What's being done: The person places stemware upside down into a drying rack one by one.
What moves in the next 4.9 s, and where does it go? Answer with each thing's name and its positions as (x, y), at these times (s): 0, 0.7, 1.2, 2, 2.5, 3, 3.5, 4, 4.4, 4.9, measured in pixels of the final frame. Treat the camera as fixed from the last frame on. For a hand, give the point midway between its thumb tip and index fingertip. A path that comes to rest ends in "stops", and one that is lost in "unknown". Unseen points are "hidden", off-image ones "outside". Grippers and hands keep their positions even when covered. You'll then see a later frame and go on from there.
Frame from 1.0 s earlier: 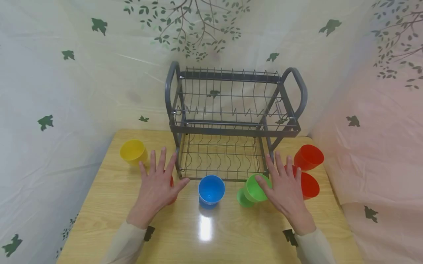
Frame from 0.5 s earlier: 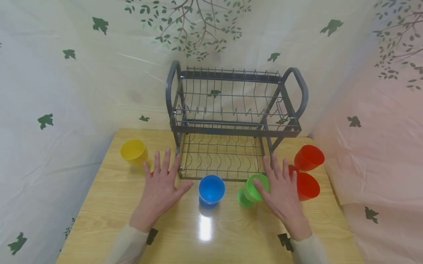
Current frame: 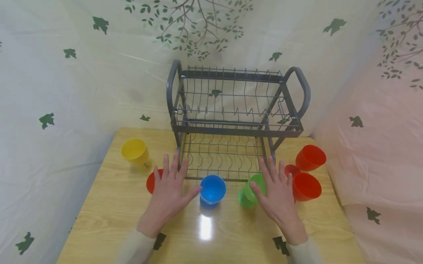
blue plastic wine glass: (212, 191) (212, 191) (212, 191) (213, 191) (203, 186) (202, 183) (203, 181) (205, 181) (207, 178) (211, 173)
left hand: (195, 173) (217, 185) (229, 193) (221, 192) (210, 185) (195, 177) (185, 175) (182, 175) (182, 172) (184, 167)
right hand: (257, 171) (249, 175) (248, 177) (247, 178) (246, 177) (245, 177) (244, 175) (245, 174) (251, 173) (247, 174)

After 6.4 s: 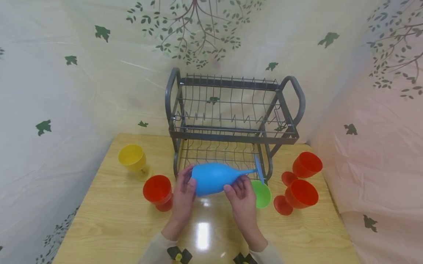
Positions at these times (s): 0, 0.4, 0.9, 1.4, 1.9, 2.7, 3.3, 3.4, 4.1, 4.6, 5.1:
blue plastic wine glass: (220, 177) (226, 176) (245, 172) (268, 167) (296, 147) (302, 102) (292, 88) (291, 89) (278, 95) (274, 96) (273, 95)
left hand: (195, 171) (195, 169) (177, 159) (176, 145) stops
right hand: (230, 180) (237, 178) (257, 174) (279, 169) (309, 150) (311, 102) (299, 86) (297, 86) (284, 89) (279, 90) (279, 90)

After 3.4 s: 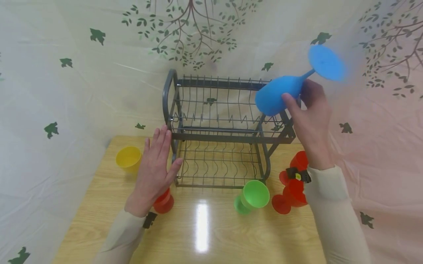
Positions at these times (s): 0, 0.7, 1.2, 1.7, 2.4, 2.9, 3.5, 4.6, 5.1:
blue plastic wine glass: (286, 89) (274, 95) (271, 96) stops
right hand: (292, 86) (279, 90) (275, 90) (275, 90) (298, 124) (292, 163) (275, 191) (260, 199) (258, 199)

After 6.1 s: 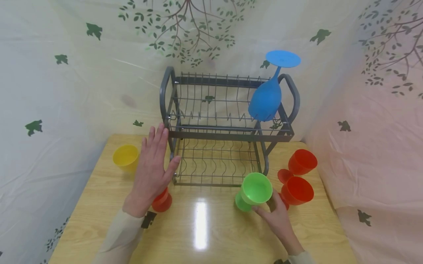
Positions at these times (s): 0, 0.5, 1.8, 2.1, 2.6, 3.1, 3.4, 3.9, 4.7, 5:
green plastic wine glass: (254, 192) (254, 192) (231, 186) (225, 183) (219, 178) stops
right hand: (257, 193) (258, 193) (235, 186) (229, 184) (224, 179) (219, 180) (217, 182) (215, 183) (216, 184) (221, 183)

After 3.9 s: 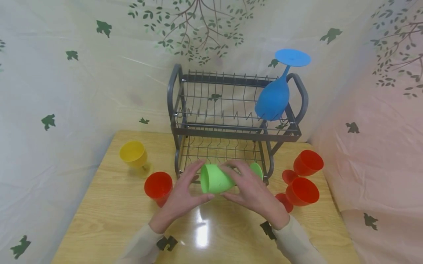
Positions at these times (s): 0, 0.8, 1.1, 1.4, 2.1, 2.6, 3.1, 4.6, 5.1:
green plastic wine glass: (223, 178) (222, 179) (223, 177) (224, 176) (224, 174) (227, 172) (232, 174) (237, 176) (237, 176)
right hand: (221, 181) (221, 182) (227, 182) (244, 180) (269, 176) (264, 180) (252, 181) (241, 179) (241, 179)

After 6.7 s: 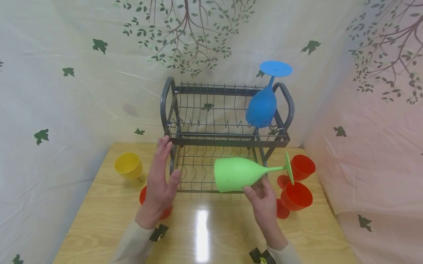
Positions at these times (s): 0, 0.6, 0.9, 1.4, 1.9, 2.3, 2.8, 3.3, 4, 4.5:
green plastic wine glass: (245, 173) (250, 167) (257, 162) (268, 152) (274, 134) (274, 119) (266, 102) (254, 94) (240, 90) (232, 93)
right hand: (249, 175) (254, 171) (261, 165) (272, 152) (277, 137) (275, 122) (268, 104) (256, 96) (243, 91) (237, 94)

